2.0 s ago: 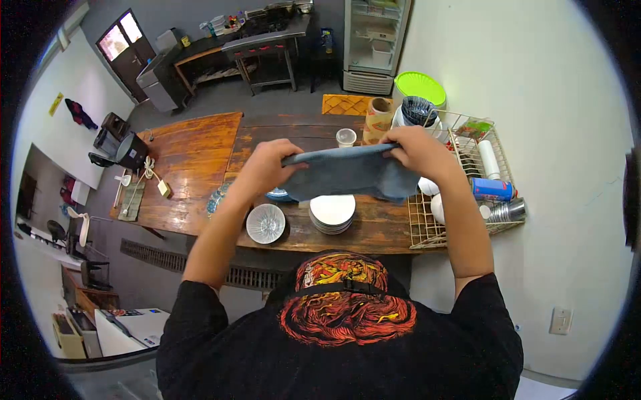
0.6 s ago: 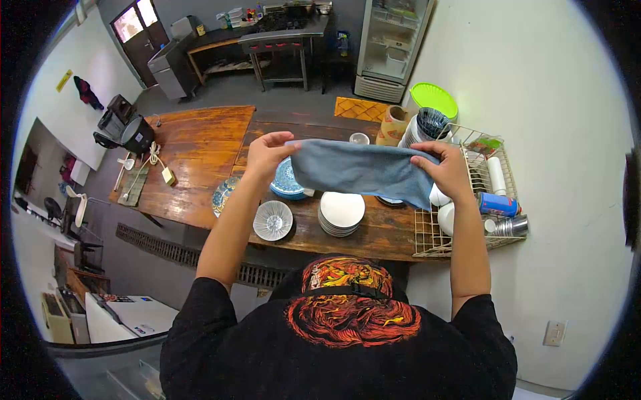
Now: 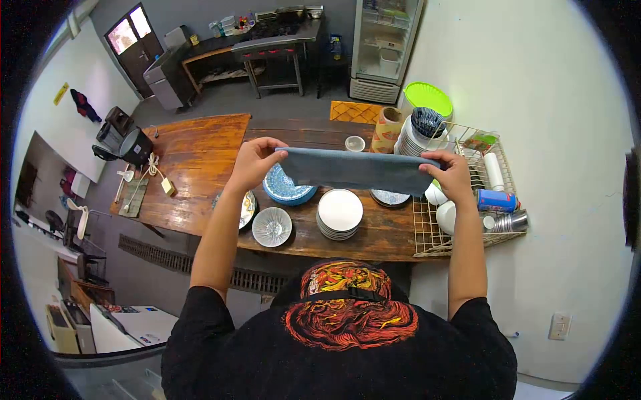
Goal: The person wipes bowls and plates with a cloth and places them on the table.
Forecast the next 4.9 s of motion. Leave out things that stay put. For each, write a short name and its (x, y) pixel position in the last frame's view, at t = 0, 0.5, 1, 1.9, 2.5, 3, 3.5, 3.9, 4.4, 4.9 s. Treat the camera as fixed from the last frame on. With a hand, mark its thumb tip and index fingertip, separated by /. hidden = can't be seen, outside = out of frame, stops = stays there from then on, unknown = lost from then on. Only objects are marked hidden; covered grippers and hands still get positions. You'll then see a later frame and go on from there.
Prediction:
blue-grey cloth: (356, 170) (354, 197) (355, 190) (320, 190) (338, 194) (339, 201) (329, 196) (332, 211) (340, 225) (404, 246)
left hand: (286, 150)/(287, 144) (353, 174)/(353, 172) (347, 166)/(345, 157) (301, 146)/(306, 141) (315, 193)/(314, 169) (312, 189)/(310, 165) (305, 191)/(303, 195) (320, 214)/(329, 192) (334, 219)/(339, 213) (374, 187)/(368, 187)
right hand: (421, 163)/(420, 151) (362, 178)/(365, 163) (370, 176)/(375, 152) (351, 190)/(346, 177) (368, 190)/(358, 179) (371, 187)/(366, 177) (365, 195)/(366, 175) (339, 192)/(336, 158) (343, 223)/(343, 221) (410, 244)/(407, 242)

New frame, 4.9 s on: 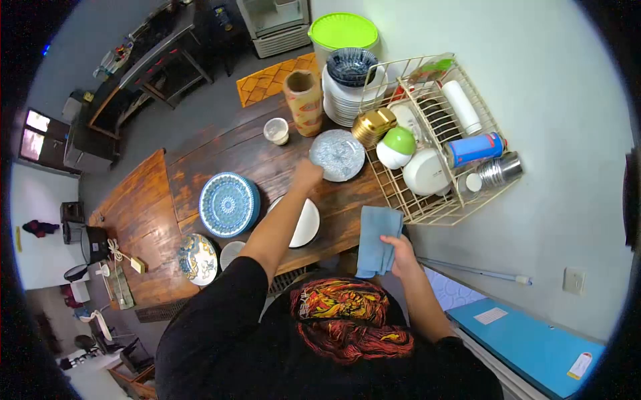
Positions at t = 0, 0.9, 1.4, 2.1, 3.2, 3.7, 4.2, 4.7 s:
blue-grey cloth: (378, 240) (365, 210) (346, 212) (199, 257) (244, 248) (232, 259) (230, 241) (241, 252)
blue-grey crackle-patterned plate: (337, 155) (342, 149) (302, 163) (196, 253) (208, 278) (227, 286) (232, 283) (231, 278)
left hand: (318, 171)/(313, 171) (314, 160)/(311, 161) (278, 188)/(280, 187) (188, 257)/(208, 242) (192, 272)/(210, 255) (204, 273)/(231, 257) (206, 274)/(231, 256) (205, 269)/(225, 246)
right hand: (384, 238)/(380, 231) (370, 211)/(364, 210) (350, 215)/(346, 202) (211, 259)/(191, 239) (243, 251)/(244, 233) (247, 274)/(227, 260) (239, 241)/(225, 238) (239, 244)/(234, 232)

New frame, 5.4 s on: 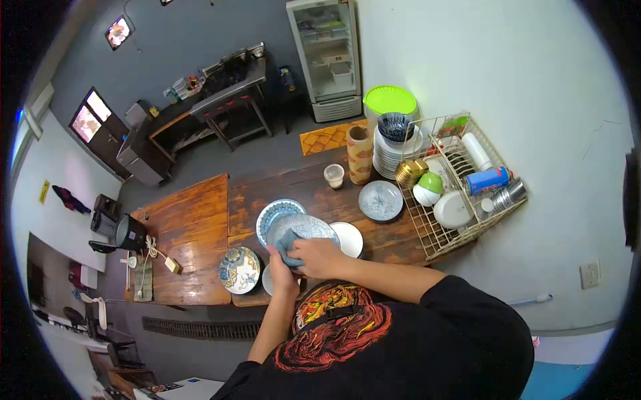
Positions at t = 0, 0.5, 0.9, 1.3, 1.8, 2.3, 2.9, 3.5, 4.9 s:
blue-grey cloth: (289, 247) (309, 225) (286, 228) (298, 250) (281, 251) (300, 211) (306, 210) (304, 230) (308, 244)
blue-grey crackle-patterned plate: (303, 240) (299, 244) (310, 244) (287, 244) (294, 236) (303, 238) (297, 238) (287, 237) (287, 238)
left hand: (270, 246)/(292, 240) (264, 250)/(283, 242) (273, 250)/(290, 243) (258, 259)/(269, 249) (267, 259)/(275, 249) (272, 257)/(277, 249) (265, 257)/(277, 245) (254, 260)/(271, 243) (256, 259)/(261, 244)
right hand: (302, 263)/(292, 257) (314, 239)/(308, 234) (300, 242)/(291, 237) (311, 266)/(308, 261) (295, 260)/(284, 256) (301, 225)/(302, 218) (318, 223)/(314, 217) (322, 238)/(314, 231) (323, 253)/(314, 247)

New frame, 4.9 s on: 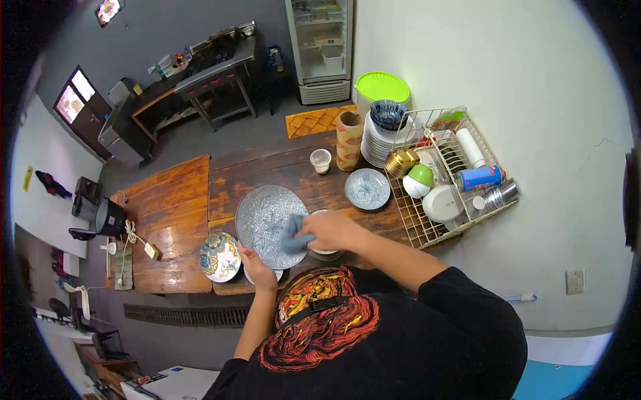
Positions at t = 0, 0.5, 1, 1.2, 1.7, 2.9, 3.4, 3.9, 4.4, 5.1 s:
blue-grey cloth: (294, 234) (271, 236) (280, 189) (261, 224) (270, 213) (288, 219) (275, 236) (271, 194) (287, 202) (282, 209)
blue-grey crackle-patterned plate: (272, 227) (281, 220) (280, 214) (275, 216) (264, 234) (273, 225) (279, 214) (291, 217) (269, 229) (264, 228)
left hand: (240, 250)/(244, 233) (242, 241)/(257, 227) (249, 226)/(261, 220) (241, 229)/(253, 222) (238, 240)/(249, 234) (239, 240)/(253, 231) (242, 233)/(258, 223) (245, 239)/(262, 222) (228, 252)/(243, 230) (231, 245)/(246, 230)
right hand: (310, 244)/(300, 238) (287, 250)/(274, 242) (283, 207)/(279, 194) (271, 242)/(261, 232) (270, 230)/(267, 215) (306, 229)/(297, 220) (295, 250)/(277, 241) (283, 220)/(272, 204) (305, 214)/(291, 200) (302, 218)/(288, 206)

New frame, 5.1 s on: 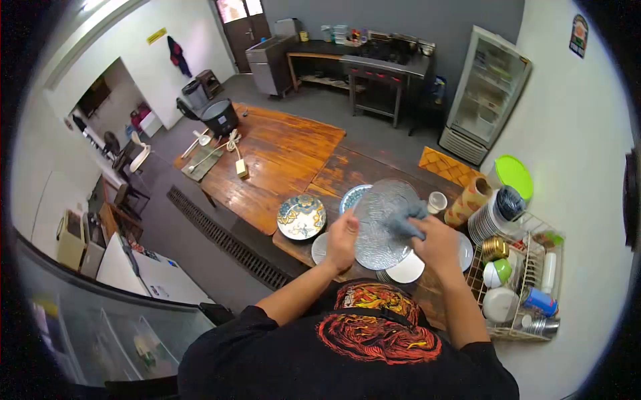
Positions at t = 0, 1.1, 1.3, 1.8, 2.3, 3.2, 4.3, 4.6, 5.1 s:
blue-grey cloth: (406, 220) (377, 218) (372, 243) (386, 207) (400, 215) (384, 204) (359, 254) (388, 213) (404, 240)
blue-grey crackle-patterned plate: (387, 224) (397, 222) (379, 219) (394, 229) (379, 228) (362, 235) (366, 235) (374, 237) (378, 205)
left hand: (353, 218)/(368, 214) (359, 217)/(366, 211) (346, 215)/(359, 210) (361, 222)/(374, 220) (353, 225)/(358, 217) (341, 223)/(352, 227) (337, 247)/(337, 236) (345, 233)/(353, 227) (348, 199)/(360, 190)
right hand: (415, 238)/(411, 221) (380, 246)/(372, 227) (384, 266)/(373, 248) (385, 231)/(382, 210) (409, 230)/(404, 213) (391, 213)/(383, 195) (376, 272)/(364, 259) (395, 231)/(390, 213) (406, 260)/(403, 245)

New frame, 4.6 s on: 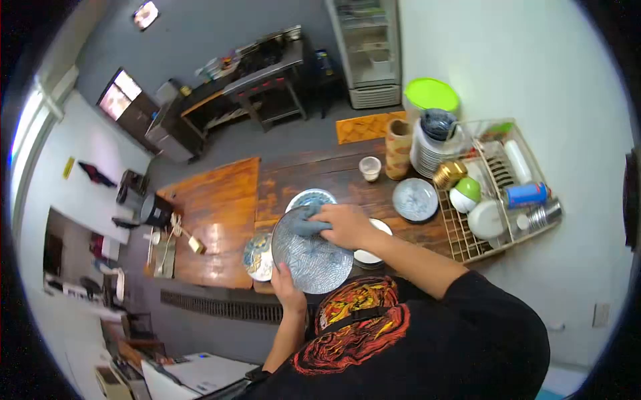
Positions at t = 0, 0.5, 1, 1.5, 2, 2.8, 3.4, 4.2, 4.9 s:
blue-grey cloth: (309, 222) (337, 237) (363, 191) (345, 192) (320, 220) (351, 289) (347, 284) (343, 278) (351, 243)
blue-grey crackle-patterned plate: (311, 250) (299, 218) (327, 207) (314, 218) (326, 199) (313, 244) (302, 241) (289, 241) (261, 252)
left hand: (282, 264)/(288, 252) (268, 232)/(275, 216) (314, 232)/(318, 211) (308, 241)/(313, 219) (294, 236)/(308, 222) (269, 262)/(269, 249) (257, 255)/(258, 243) (251, 258)/(249, 246) (250, 277)/(243, 269)
right hand: (326, 233)/(311, 220) (352, 253)/(338, 243) (366, 218)/(370, 189) (348, 223)/(349, 193) (331, 244)/(316, 227) (339, 234)/(320, 241) (323, 217)/(306, 222) (338, 236)/(321, 233) (360, 229)/(341, 234)

